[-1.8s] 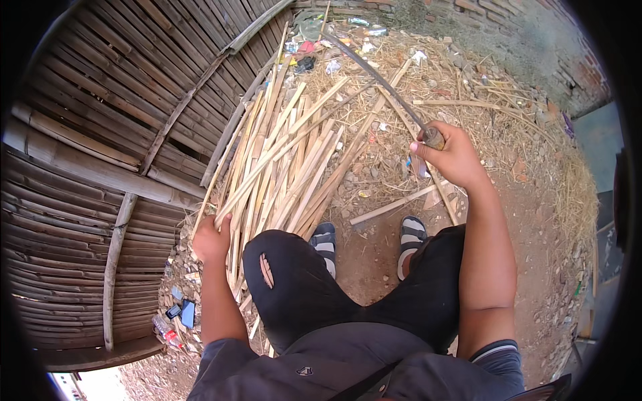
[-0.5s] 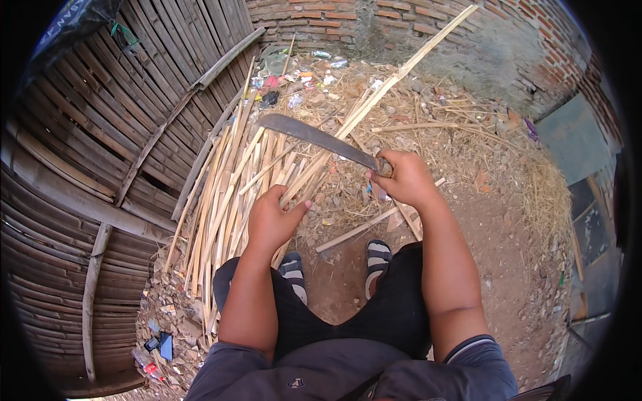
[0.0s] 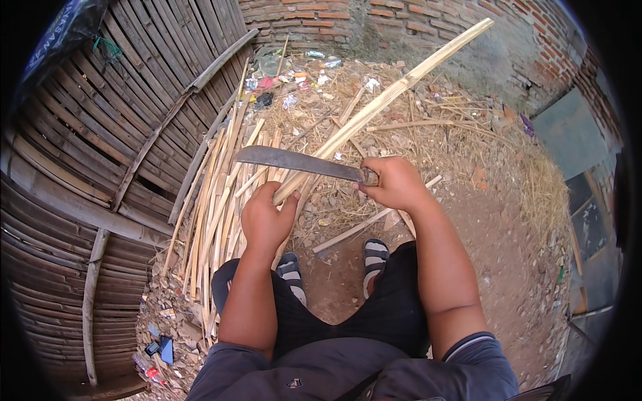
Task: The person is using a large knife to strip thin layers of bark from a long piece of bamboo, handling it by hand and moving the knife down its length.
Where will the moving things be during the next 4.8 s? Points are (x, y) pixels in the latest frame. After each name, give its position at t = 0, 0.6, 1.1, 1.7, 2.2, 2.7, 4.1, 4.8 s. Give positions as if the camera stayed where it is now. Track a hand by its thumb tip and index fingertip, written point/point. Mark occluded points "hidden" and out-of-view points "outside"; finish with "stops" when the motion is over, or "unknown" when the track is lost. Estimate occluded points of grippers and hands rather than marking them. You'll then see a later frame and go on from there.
large machete with wooden handle: (309, 164) (333, 128) (330, 129) (378, 103) (376, 105) (352, 124) (324, 155) (401, 99)
long pale bamboo strip: (373, 108) (373, 113) (377, 116) (383, 115) (383, 112) (384, 115) (368, 115) (339, 114)
left hand: (298, 196)/(280, 188) (294, 194)/(278, 189) (291, 194)/(275, 189) (290, 195)/(277, 193) (291, 196)/(280, 192) (289, 198)/(281, 198) (271, 193)/(262, 190) (252, 188)/(241, 191)
right hand: (358, 189)/(366, 175) (364, 170)/(375, 162) (370, 171)/(379, 160) (393, 152)/(402, 147) (390, 158)/(398, 151) (381, 165)/(390, 154) (375, 176)/(382, 164) (402, 153)/(410, 146)

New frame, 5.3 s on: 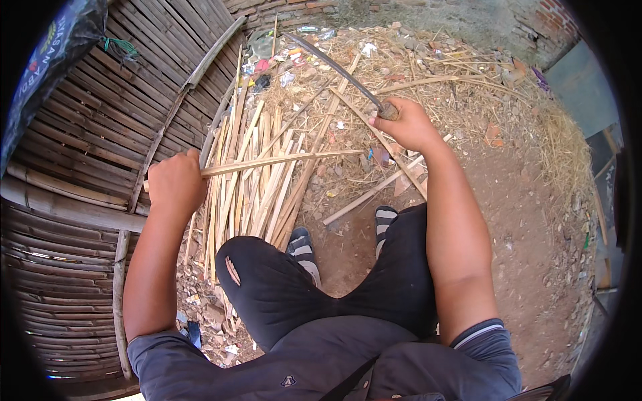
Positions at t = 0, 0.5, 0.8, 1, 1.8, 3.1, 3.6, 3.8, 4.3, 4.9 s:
large machete with wooden handle: (347, 76) (332, 97) (326, 100) (320, 110) (329, 137) (322, 128) (315, 149) (307, 111) (314, 123) (339, 136)
long pale bamboo strip: (269, 161) (264, 144) (276, 174) (270, 166) (225, 144) (240, 153) stops
left hand: (197, 176)/(187, 167) (160, 145)/(152, 131) (139, 221)/(144, 161) (153, 210)/(171, 152) (169, 120)/(182, 111) (182, 130)/(195, 143) (183, 130)/(198, 145) (180, 131)/(198, 141) (177, 133)/(196, 141) (173, 132)/(192, 143)
right hand: (370, 124)/(379, 112) (363, 141)/(372, 126) (351, 147)/(361, 131) (339, 156)/(352, 140) (347, 170)/(365, 162) (337, 172)/(346, 163) (335, 185)/(345, 176) (325, 170)/(334, 158) (329, 172)/(340, 161) (341, 171)/(352, 165)

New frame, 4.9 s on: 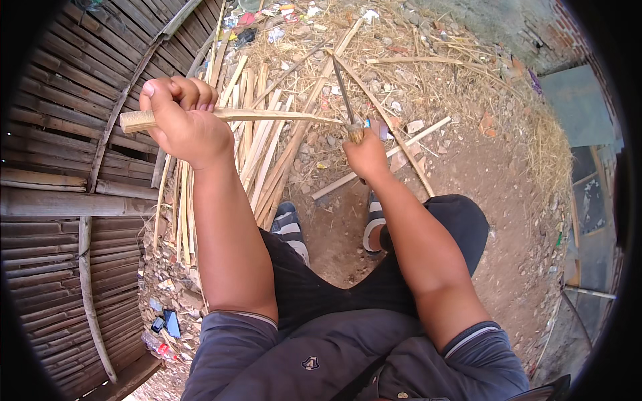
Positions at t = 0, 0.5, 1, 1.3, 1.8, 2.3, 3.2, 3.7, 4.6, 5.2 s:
large machete with wooden handle: (347, 103) (364, 146) (324, 126) (333, 74) (328, 106) (351, 62) (313, 97) (313, 96) (365, 64) (381, 39)
long pale bamboo strip: (249, 115) (253, 117) (254, 114) (254, 113) (255, 111) (228, 143) (239, 167) (224, 166) (259, 102) (298, 81)
left hand: (145, 82)/(173, 99) (138, 94)/(161, 102) (155, 88)/(167, 85) (157, 95)/(177, 89) (159, 101)/(179, 85) (60, 207)/(58, 182) (59, 209)/(51, 205) (61, 198)/(54, 193) (100, 131)/(106, 91) (113, 135)/(110, 100)
right hand: (347, 144)/(358, 138) (353, 168)/(361, 166) (330, 171)/(341, 161) (330, 143)/(339, 135) (327, 153)/(334, 145) (355, 125)/(360, 106) (351, 155)/(339, 130) (358, 154)/(346, 125) (350, 114)/(349, 101) (353, 90)/(351, 69)

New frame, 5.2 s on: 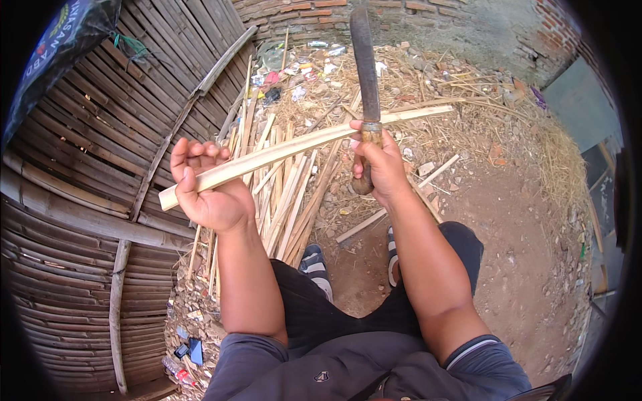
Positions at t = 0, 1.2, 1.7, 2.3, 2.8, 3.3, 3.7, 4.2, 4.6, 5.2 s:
large machete with wooden handle: (369, 100) (312, 129) (351, 93) (359, 97) (373, 77) (355, 98) (320, 165) (332, 139) (390, 76) (366, 96)
long pale bamboo strip: (309, 141) (368, 87) (345, 89) (351, 91) (353, 84) (360, 90) (361, 90) (359, 87) (359, 89) (351, 94)
left hand: (182, 171)/(178, 147) (291, 190)/(285, 194) (266, 197)/(255, 208) (282, 196)/(272, 206) (295, 204)/(281, 207) (295, 211)/(281, 202) (296, 208)/(283, 201) (296, 209)/(283, 204) (290, 203)/(273, 205) (274, 188)/(262, 198)
right hand: (352, 144)/(350, 127) (373, 164)/(365, 134) (394, 142)/(399, 124) (404, 144)/(411, 130) (411, 133)/(419, 121) (402, 142)/(406, 129) (387, 161)/(387, 151) (396, 156)/(398, 144) (418, 132)/(421, 120) (408, 143)/(412, 130)

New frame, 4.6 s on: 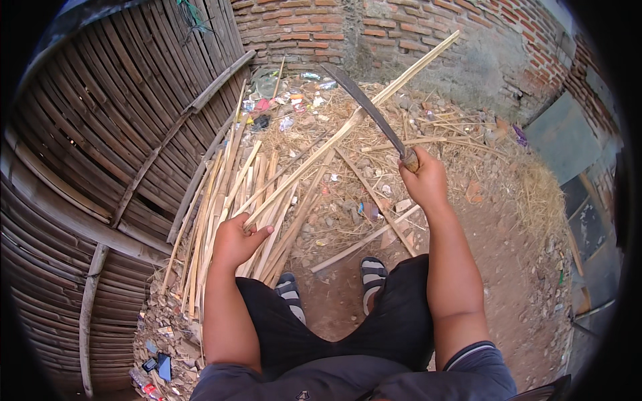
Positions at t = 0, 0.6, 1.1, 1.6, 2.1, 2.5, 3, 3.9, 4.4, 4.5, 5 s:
large machete with wooden handle: (377, 116) (353, 133) (325, 151) (315, 174) (330, 161) (315, 172) (310, 177) (308, 171) (277, 230) (277, 231) (278, 221)
long pale bamboo strip: (347, 126) (339, 130) (351, 146) (359, 141) (347, 129) (304, 150) (280, 168) (286, 161) (295, 164) (297, 165) (285, 156)
left hand: (272, 230)/(255, 230) (258, 214)/(245, 223) (266, 219)/(253, 226) (261, 221)/(250, 227) (243, 220)/(234, 227) (197, 275)/(190, 285) (190, 307)/(188, 315) (196, 305)/(196, 314) (209, 305)/(207, 311) (209, 307)/(208, 312) (212, 312)/(212, 317)
right hand: (398, 170)/(402, 159) (389, 180)/(394, 169) (374, 186)/(377, 175) (374, 189)/(378, 179) (387, 180)/(390, 170) (375, 187)/(381, 179) (373, 197)/(373, 185) (370, 193)/(372, 182) (344, 220)/(345, 210) (345, 217)/(346, 207) (350, 214)/(351, 204)

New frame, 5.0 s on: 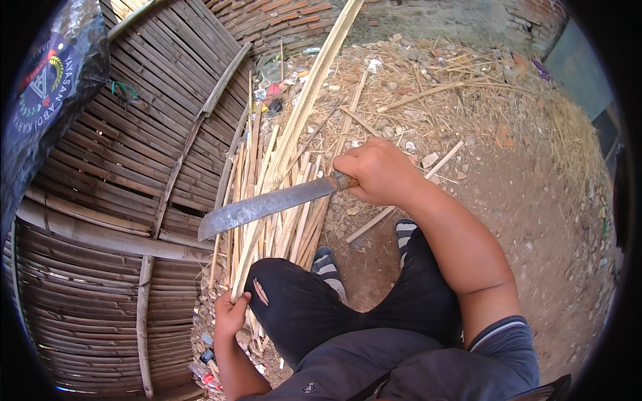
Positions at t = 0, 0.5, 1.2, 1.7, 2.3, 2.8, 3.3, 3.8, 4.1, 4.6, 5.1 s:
large machete with wooden handle: (281, 200) (312, 116) (303, 142) (346, 82) (334, 96) (287, 187) (281, 221) (285, 181) (310, 112) (301, 132) (295, 149)
long pale bamboo strip: (291, 135) (297, 141) (295, 137) (293, 165) (311, 160) (289, 152) (288, 153) (277, 152) (299, 152) (293, 155) (277, 154)
left hand: (247, 294)/(247, 299) (246, 300)/(247, 306) (240, 303)/(242, 306) (232, 314)/(233, 320) (246, 312)/(247, 317) (260, 305)/(259, 311) (276, 303)/(270, 313) (274, 302)/(268, 313) (261, 302)/(257, 311) (266, 300)/(261, 310) (269, 300)/(265, 308)
right hand: (353, 181)/(351, 170) (378, 144)/(380, 133) (375, 147)/(380, 136) (392, 125)/(398, 113) (384, 139)/(386, 125) (358, 176)/(359, 161) (348, 189)/(346, 179) (363, 169)/(362, 157) (379, 144)/(382, 132) (373, 150)/(372, 138) (359, 175)/(362, 155)

